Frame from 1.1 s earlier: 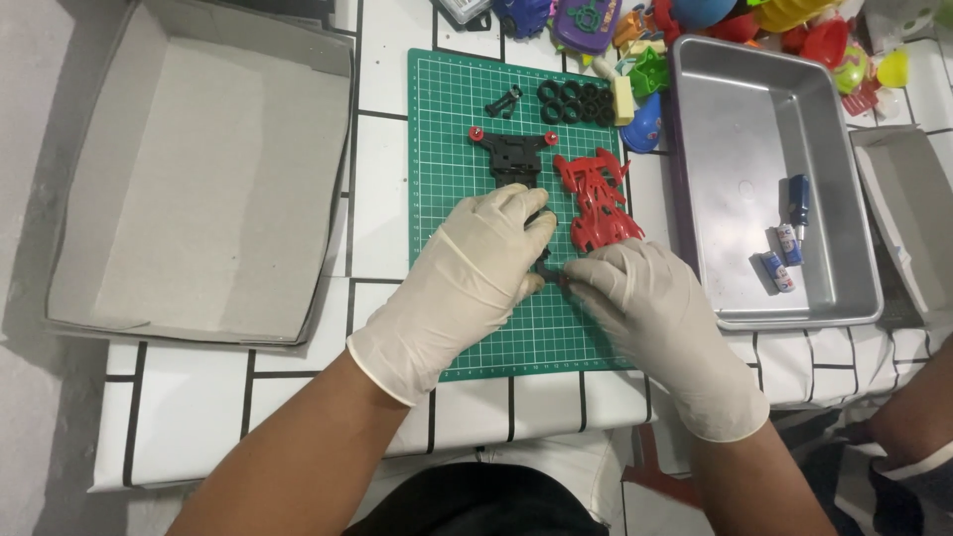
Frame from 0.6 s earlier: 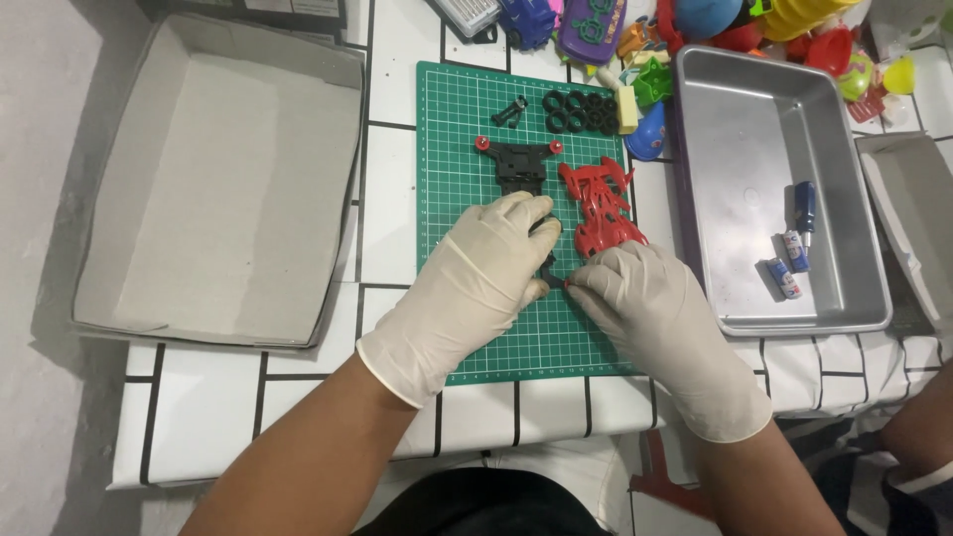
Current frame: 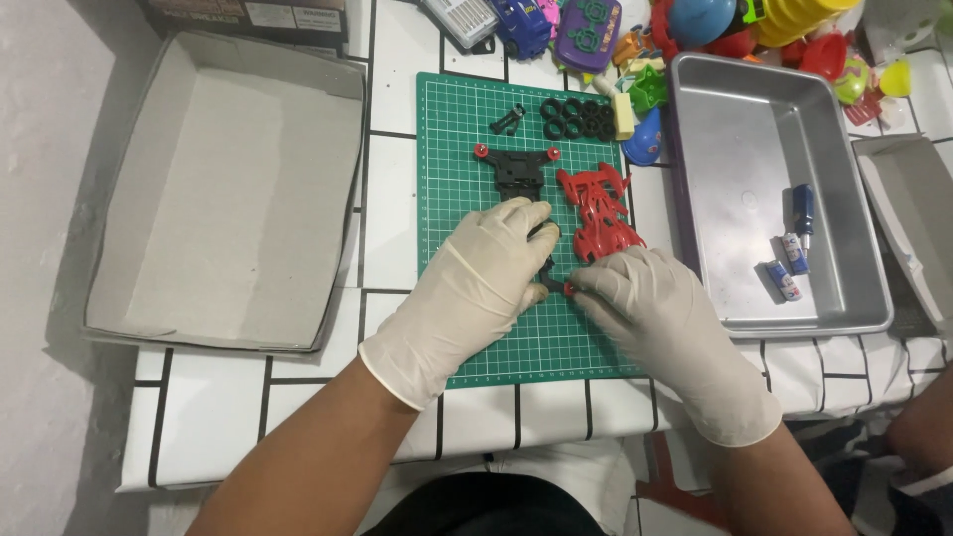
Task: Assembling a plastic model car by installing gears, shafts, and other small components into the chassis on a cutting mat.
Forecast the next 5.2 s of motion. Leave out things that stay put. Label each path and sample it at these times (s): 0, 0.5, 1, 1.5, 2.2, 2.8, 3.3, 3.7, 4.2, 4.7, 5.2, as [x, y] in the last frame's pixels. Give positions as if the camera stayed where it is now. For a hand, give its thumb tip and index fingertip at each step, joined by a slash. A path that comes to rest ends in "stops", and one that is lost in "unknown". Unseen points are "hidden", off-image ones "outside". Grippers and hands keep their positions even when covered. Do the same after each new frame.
black model car chassis with red rollers: [520, 194] [519, 184] [512, 162] [517, 161] [507, 206] stops
left hand: [538, 296]/[543, 247] [563, 282]/[571, 210] [463, 147]/[449, 92] [481, 157]/[495, 134] [489, 295]/[473, 275] [482, 290]/[475, 282] stops
right hand: [577, 294]/[579, 277] [576, 295]/[578, 273] [481, 231]/[473, 228] [478, 227]/[473, 218] [490, 291]/[493, 287] [499, 282]/[491, 277] [497, 285]/[490, 280] [496, 286]/[491, 284] [494, 292]/[486, 281] [482, 300]/[477, 289] [483, 297]/[481, 289]

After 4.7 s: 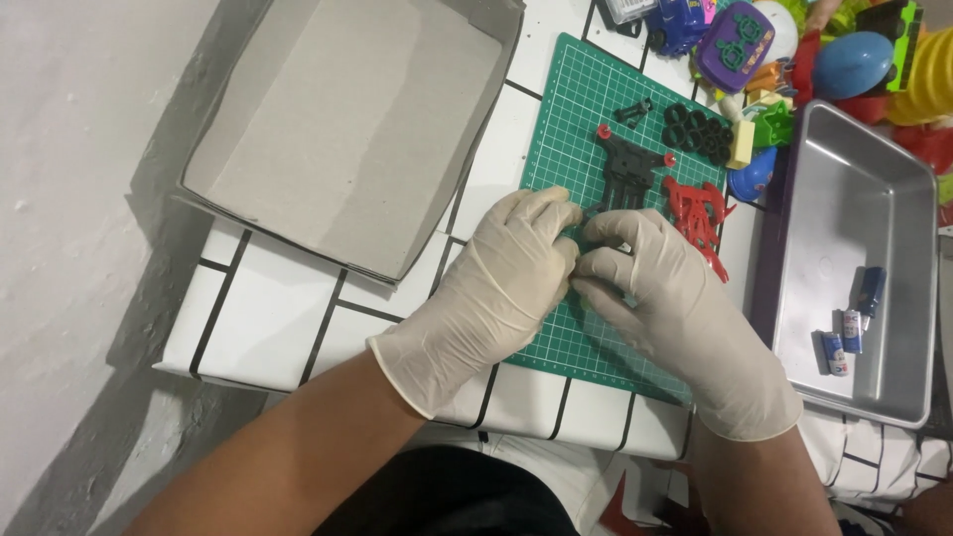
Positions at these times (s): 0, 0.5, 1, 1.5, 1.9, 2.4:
black model car chassis with red rollers: [622, 198] [623, 200] [626, 202] [635, 203] [631, 214] [597, 208]
left hand: [564, 274]/[562, 262] [568, 273]/[561, 266] [571, 278]/[566, 263] [577, 276]/[568, 266] [572, 254]/[582, 242] [545, 255]/[548, 267]
right hand: [575, 287]/[574, 274] [575, 284]/[577, 275] [581, 284]/[580, 271] [580, 289]/[581, 273] [608, 295]/[615, 251] [648, 265]/[617, 236]

